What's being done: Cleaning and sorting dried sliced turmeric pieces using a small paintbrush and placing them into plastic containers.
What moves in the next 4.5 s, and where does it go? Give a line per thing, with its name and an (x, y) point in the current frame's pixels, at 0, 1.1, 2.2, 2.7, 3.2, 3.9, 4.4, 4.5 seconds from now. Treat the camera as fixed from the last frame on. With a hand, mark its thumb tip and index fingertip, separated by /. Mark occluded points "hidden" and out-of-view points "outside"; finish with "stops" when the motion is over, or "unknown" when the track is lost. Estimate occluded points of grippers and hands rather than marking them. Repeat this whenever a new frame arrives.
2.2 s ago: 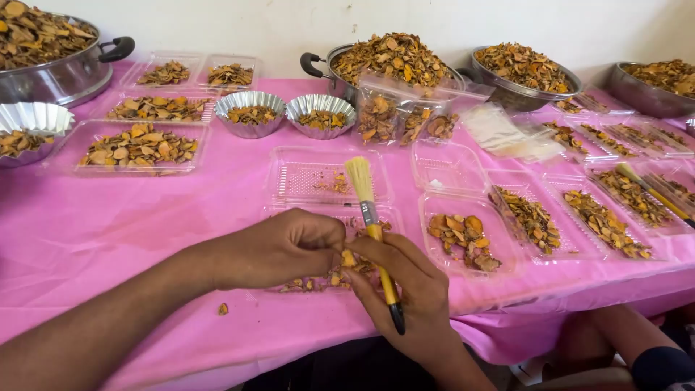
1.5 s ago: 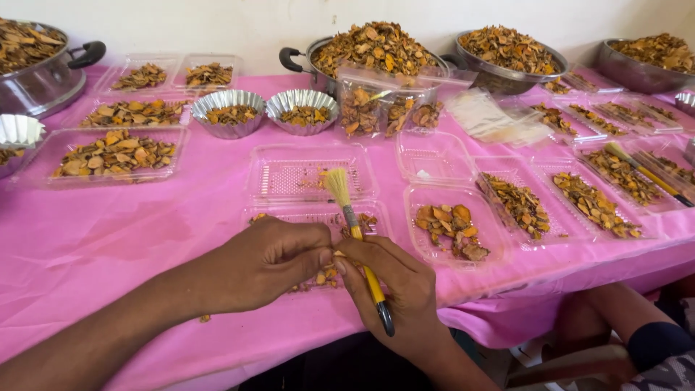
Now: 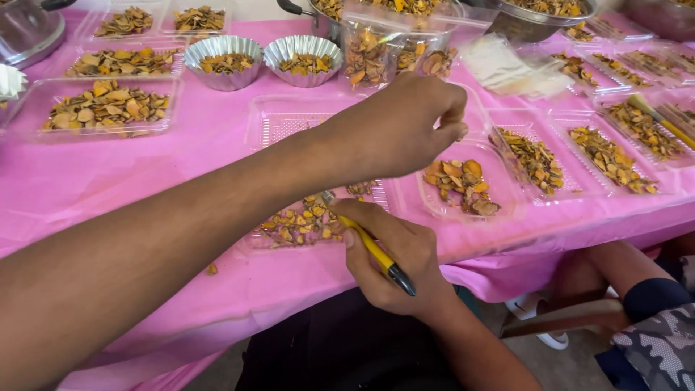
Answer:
yellow-handled paintbrush: (353, 229) (380, 215) (396, 231) (388, 224) (402, 217) (405, 217) (398, 227) (395, 225)
dried turmeric slice: hidden hidden (318, 200) (316, 183) (314, 177) (315, 187) (316, 178) (316, 176)
left hand: (462, 126)/(436, 138) (270, 210)/(263, 224) (313, 201)/(299, 214) (317, 197)/(300, 208) (315, 189)/(291, 203) (324, 204)/(283, 204) (318, 193)/(289, 205) (317, 186)/(291, 201)
right hand: (350, 234)/(338, 205) (371, 209)/(365, 197) (402, 232)/(388, 208) (393, 231)/(382, 205) (414, 226)/(405, 198) (418, 233)/(418, 202) (410, 236)/(397, 209) (407, 234)/(395, 204)

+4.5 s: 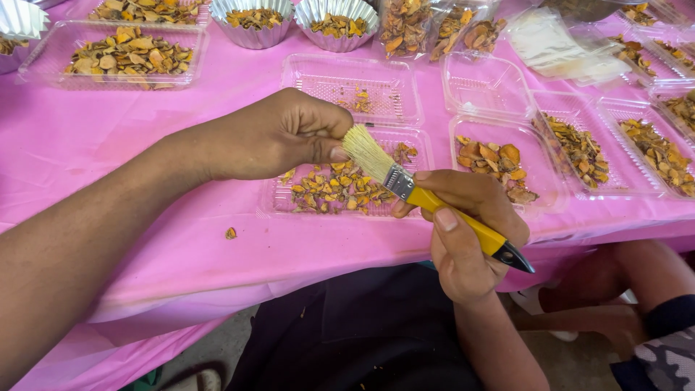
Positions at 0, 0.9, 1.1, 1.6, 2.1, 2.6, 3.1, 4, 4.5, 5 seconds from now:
yellow-handled paintbrush: (432, 202) (440, 191) (453, 181) (408, 177) (457, 178) (415, 202) (424, 219) (432, 209) (482, 236) (539, 265)
dried turmeric slice: (349, 143) (353, 126) (353, 128) (364, 149) (365, 140) (358, 140) (352, 140) (460, 82) hidden hidden
left hand: (349, 154)/(320, 167) (351, 141)/(346, 151) (354, 143)/(327, 151) (366, 158)/(363, 169) (359, 147)/(364, 161) (352, 153)/(370, 157) (350, 149)/(327, 172) (462, 96)/(433, 107) (365, 110)/(341, 96) (267, 156)/(274, 160)
right hand: (446, 214)/(434, 180) (458, 198)/(440, 184) (470, 190)/(461, 160) (394, 185)/(372, 144) (466, 206)/(479, 153) (421, 214)/(413, 180) (430, 227)/(416, 193) (438, 227)/(423, 195) unknown

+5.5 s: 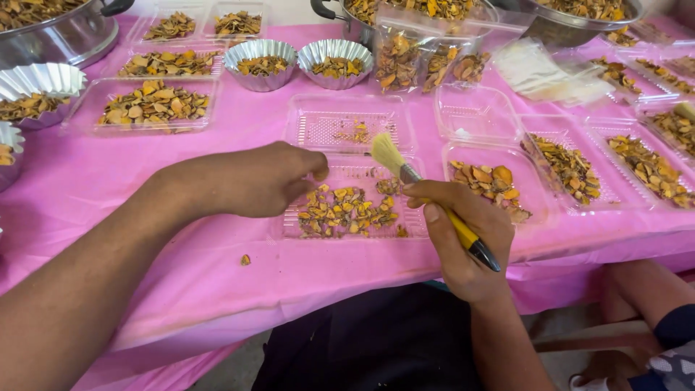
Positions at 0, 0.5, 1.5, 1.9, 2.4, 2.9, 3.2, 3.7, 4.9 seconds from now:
yellow-handled paintbrush: (431, 200) (453, 180) (394, 170) (387, 176) (378, 183) (383, 183) (459, 188) (436, 173) (421, 194)
pile of small turmeric bits: (347, 211) (347, 211) (337, 200) (329, 205) (322, 191) (323, 194) (336, 190) (320, 188) (352, 184)
left hand: (313, 187)/(306, 194) (344, 227)/(321, 208) (329, 209)/(333, 207) (323, 200)/(322, 209) (290, 195)/(306, 195) (298, 186)/(306, 192) (294, 190)/(305, 191) (292, 186)/(305, 185) (317, 197)/(324, 175)
right hand: (432, 205)/(413, 189) (432, 178)/(427, 176) (365, 165)/(376, 173) (359, 172)/(370, 179) (346, 180)/(358, 183) (353, 177)/(359, 180) (425, 170)/(430, 186) (403, 160)/(409, 167) (414, 191)/(403, 187)

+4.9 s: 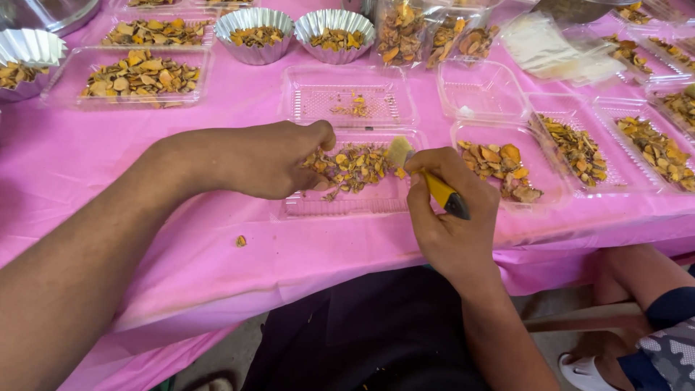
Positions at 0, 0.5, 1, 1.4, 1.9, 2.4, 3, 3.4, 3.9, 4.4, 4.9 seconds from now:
yellow-handled paintbrush: (427, 178) (417, 179) (418, 175) (416, 175) (413, 178) (412, 179) (414, 179) (414, 181) (425, 184) (432, 184) (420, 199)
left hand: (318, 181)/(325, 158) (318, 179)/(317, 172) (319, 178)/(309, 183) (323, 187)/(306, 195) (328, 189)/(315, 193) (330, 186)/(324, 193) (328, 190)/(323, 196) (330, 188)/(325, 195) (345, 148)/(335, 158) (348, 146)/(337, 157) (342, 146)/(336, 155)
right hand: (419, 175)/(408, 170) (408, 174)/(398, 172) (409, 173)/(401, 162) (407, 174)/(397, 163) (408, 176)/(397, 167) (405, 179)/(396, 169) (406, 179)/(397, 169) (407, 180)/(399, 170) (424, 186)/(418, 166) (431, 194)/(429, 169) (420, 207)/(415, 183)

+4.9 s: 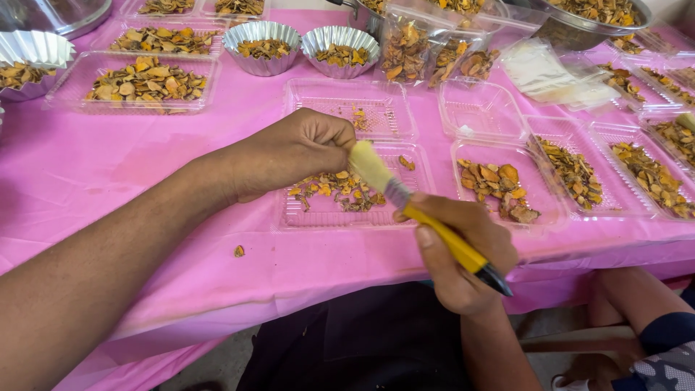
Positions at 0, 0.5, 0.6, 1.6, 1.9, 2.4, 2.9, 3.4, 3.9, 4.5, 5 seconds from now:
yellow-handled paintbrush: (426, 217) (427, 218) (418, 214) (424, 196) (429, 199) (425, 198) (423, 198) (425, 192) (422, 204) (441, 193) (439, 182)
thin dried turmeric sliver: hidden hidden hidden (393, 185) (361, 136) (362, 133) (359, 135) (362, 137) (509, 92) hidden hidden
left hand: (350, 162)/(343, 170) (353, 163)/(345, 171) (351, 164)/(344, 171) (377, 183)/(367, 192) (346, 151)/(344, 156) (343, 151)/(341, 154) (344, 152)/(339, 154) (346, 151)/(339, 157) (484, 94)/(468, 99) (343, 134)/(332, 147) (313, 160)/(302, 171)
right hand: (425, 225)/(422, 201) (427, 228)/(423, 204) (418, 225)/(411, 202) (410, 189)/(398, 185) (429, 207)/(437, 183) (419, 206)/(425, 177) (418, 205)/(422, 176) (421, 190)/(417, 168) (414, 200)/(409, 175) (435, 190)/(434, 169) (430, 185)/(427, 161)

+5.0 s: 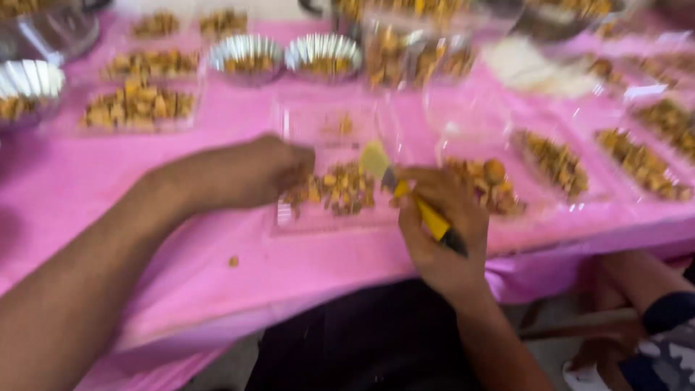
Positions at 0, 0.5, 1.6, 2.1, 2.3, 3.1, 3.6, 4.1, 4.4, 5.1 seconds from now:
yellow-handled paintbrush: (412, 199) (398, 204) (395, 211) (431, 216) (430, 218) (424, 230) (428, 223) (433, 218) (422, 230) (419, 224)
small dried turmeric slice: hidden (358, 192) (372, 201) (354, 173) (349, 167) (344, 169) (349, 175) stops
left hand: (294, 185)/(284, 197) (352, 190)/(334, 204) (371, 204)/(373, 213) (354, 180)/(339, 193) (349, 176)/(333, 189) (344, 175)/(336, 191) (347, 179)/(343, 195) stops
right hand: (403, 202)/(398, 180) (377, 217)/(373, 205) (371, 219)/(374, 213) (441, 225)/(449, 194) (445, 230)/(447, 199) (436, 232)/(430, 207) (442, 228)/(439, 204) (447, 226)/(442, 202) (427, 232)/(417, 208) (428, 230)/(422, 207)

